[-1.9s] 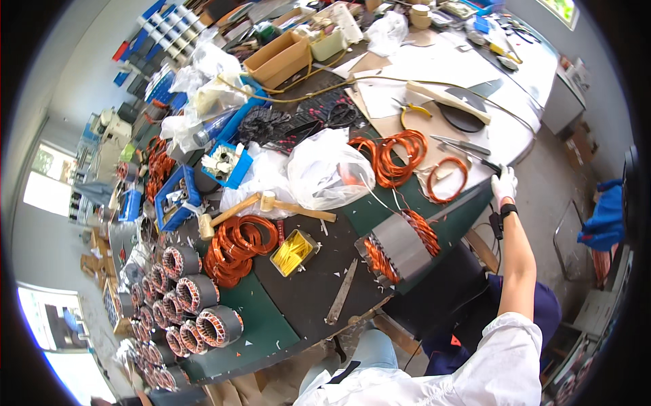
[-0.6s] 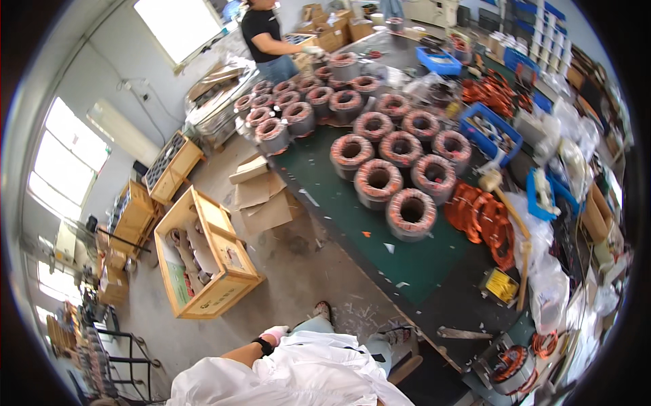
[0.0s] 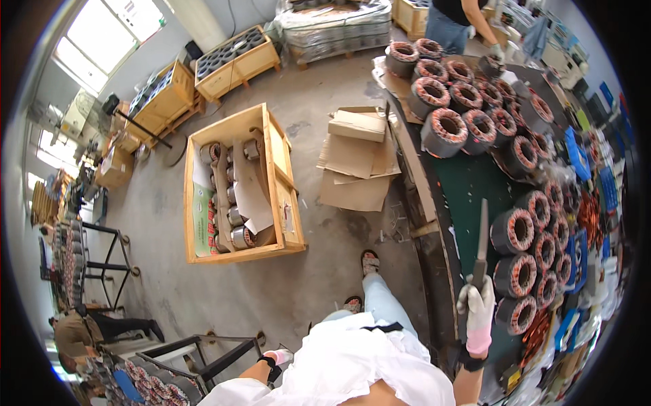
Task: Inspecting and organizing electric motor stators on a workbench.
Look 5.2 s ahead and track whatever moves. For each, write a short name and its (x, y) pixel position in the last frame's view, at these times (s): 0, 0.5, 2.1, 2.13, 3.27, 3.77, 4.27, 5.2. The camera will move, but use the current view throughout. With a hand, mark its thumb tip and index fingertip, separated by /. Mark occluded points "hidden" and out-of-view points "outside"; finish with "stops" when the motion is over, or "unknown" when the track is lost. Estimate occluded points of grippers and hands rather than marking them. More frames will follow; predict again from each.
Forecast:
knife with dark gray handle: (481, 249) (346, 109) (369, 45) (372, 47) (483, 61) (488, 60) (441, 64) (442, 61)
copper-wound stator with lead wires: hidden hidden (488, 68) (488, 68) (488, 68) (486, 72) (463, 67) (476, 70)
left hand: (285, 360)/(287, 359) (297, 341)/(299, 338) (315, 76)/(317, 72) (317, 74)/(319, 71) (493, 69)/(494, 76) (494, 77)/(493, 85) (479, 74)/(472, 75) (493, 71)/(487, 81)
right hand: (474, 285)/(471, 278) (354, 130)/(352, 127) (371, 44)/(367, 45) (371, 45)/(366, 46) (473, 52)/(476, 57) (480, 60)/(482, 61) (450, 61)/(451, 69) (448, 58)/(451, 64)

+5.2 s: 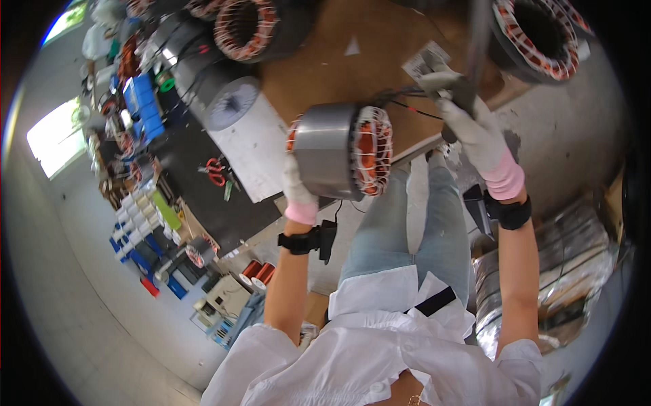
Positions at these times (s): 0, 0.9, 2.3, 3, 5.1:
knife with dark gray handle: (471, 76) (442, 195) (431, 142) (429, 168) (423, 139)
copper-wound stator with lead wires: (341, 151) (324, 169) (324, 94) (328, 132) (326, 106)
left hand: (286, 154)/(307, 136) (265, 188)/(283, 171) (275, 125)/(269, 98) (278, 133)/(279, 117) (282, 140)/(251, 129)
right hand: (450, 115)/(434, 91) (466, 212)/(463, 199) (453, 166)/(445, 136) (452, 188)/(449, 165) (405, 165)/(400, 173)

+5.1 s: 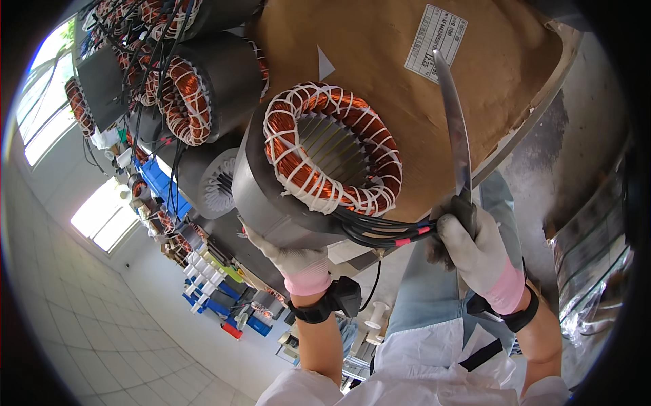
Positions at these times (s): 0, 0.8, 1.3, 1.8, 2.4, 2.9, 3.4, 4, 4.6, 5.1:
knife with dark gray handle: (461, 167) (499, 242) (487, 161) (450, 43) (466, 101) (480, 237) (457, 204) (425, 185) (471, 199) (470, 204)
copper-wound stator with lead wires: (313, 165) (359, 228) (336, 198) (319, 174) (334, 214) (321, 220) (326, 205) (329, 207) (337, 223) (335, 217)
left hand: (280, 220)/(253, 205) (282, 268)/(300, 234) (245, 217)/(271, 188) (313, 211)/(254, 208) (258, 244)/(278, 209) (284, 258)/(259, 238) (302, 236)/(262, 223) (303, 241)/(267, 221) (295, 245)/(282, 220) (296, 250)/(285, 221)
right hand: (441, 220)/(438, 228) (473, 283)/(463, 280) (461, 225)/(451, 217) (408, 36)/(428, 71) (471, 137)/(449, 85) (533, 267)/(521, 238) (517, 231)/(478, 211) (510, 193)/(464, 181) (529, 208)/(498, 185) (527, 218)/(495, 190)

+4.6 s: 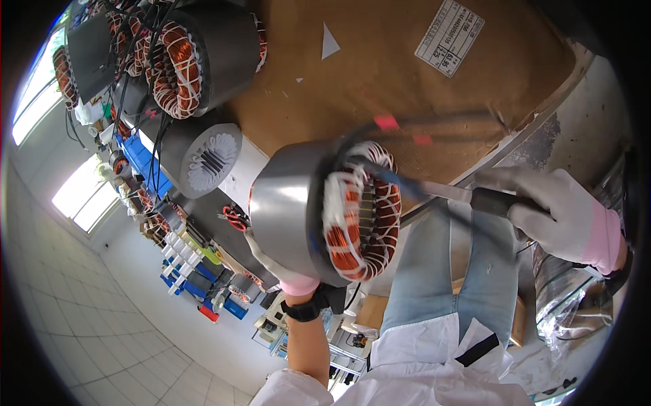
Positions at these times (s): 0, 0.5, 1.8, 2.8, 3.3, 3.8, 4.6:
knife with dark gray handle: (466, 196) (463, 200) (447, 202) (454, 210) (450, 207) (439, 212) (460, 214)
copper-wound stator with lead wires: (323, 211) (321, 205) (322, 202) (317, 206) (319, 204) (319, 205) (324, 197)
left hand: (280, 232)/(267, 205) (280, 237)/(269, 206) (266, 231)/(250, 206) (254, 222)/(268, 193) (236, 221)/(259, 192) (269, 225)/(264, 198) (251, 225)/(269, 210)
right hand: (524, 209)/(494, 184) (520, 219)/(488, 189) (509, 241)/(482, 208) (501, 233)/(474, 213) (496, 233)/(458, 212) (485, 242)/(463, 212) (500, 245)/(468, 220)

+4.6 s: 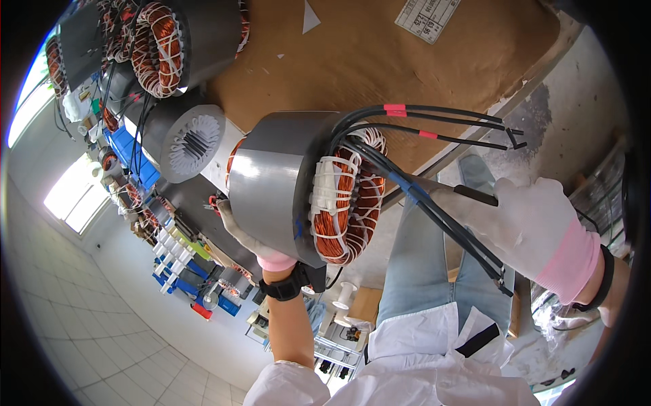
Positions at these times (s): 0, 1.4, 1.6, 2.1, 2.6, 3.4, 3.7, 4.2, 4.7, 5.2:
knife with dark gray handle: (442, 189) (422, 182) (413, 181) (412, 180) (405, 181) (446, 166) (501, 194) (197, 173) (254, 176) (283, 178)
copper-wound stator with lead wires: (305, 187) (300, 193) (298, 194) (300, 193) (300, 194) (315, 172) (323, 176) (277, 158) (291, 163) (295, 160)
left hand: (232, 218)/(250, 202) (228, 218)/(247, 200) (227, 217)/(245, 197) (224, 217)/(244, 193) (222, 213)/(245, 185) (220, 219)/(232, 182) (270, 194)/(296, 191) (298, 229)/(280, 239) (323, 370)/(296, 344) (287, 187)/(288, 175)
right hand: (489, 221)/(451, 194) (484, 205)/(440, 189) (483, 207)/(435, 189) (483, 210)/(436, 188) (486, 199)/(434, 183) (501, 188)/(459, 163) (477, 248)/(448, 229) (217, 113)/(271, 122) (185, 127)/(286, 124) (205, 134)/(276, 117)

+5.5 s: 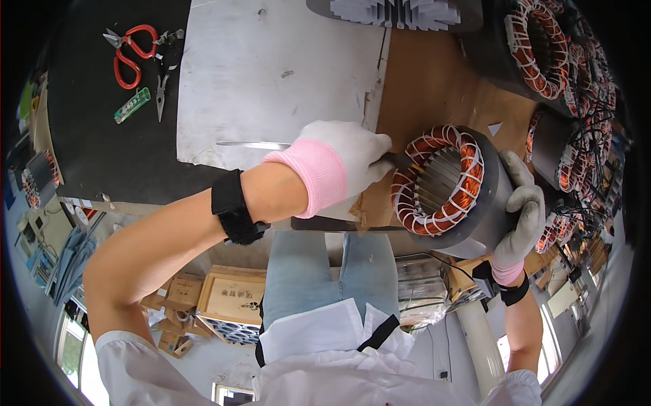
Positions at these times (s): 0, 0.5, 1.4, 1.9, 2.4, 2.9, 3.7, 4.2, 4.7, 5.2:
knife with dark gray handle: (315, 149) (322, 133) (327, 130) (314, 143) (236, 108) stops
copper-wound stator with lead wires: (455, 190) (453, 190) (455, 189) (453, 190) (463, 191) (459, 190) (460, 191) (458, 191) (415, 169) (415, 171)
left hand: (380, 163)/(370, 157) (408, 172)/(396, 161) (401, 173)/(391, 164) (393, 177)/(388, 169) (400, 196)/(409, 170) (411, 205)/(412, 164) (415, 213)/(416, 170) (399, 205)/(408, 157) (328, 197)/(341, 169) (344, 195)/(354, 145)
right hand: (533, 201)/(509, 206) (529, 203)/(511, 207) (531, 206)/(511, 208) (530, 200)/(511, 203) (529, 194)/(514, 190) (535, 194)/(518, 186) (539, 197)/(522, 191) (529, 193)/(514, 185) (487, 202)/(496, 191) (410, 252)/(434, 210)

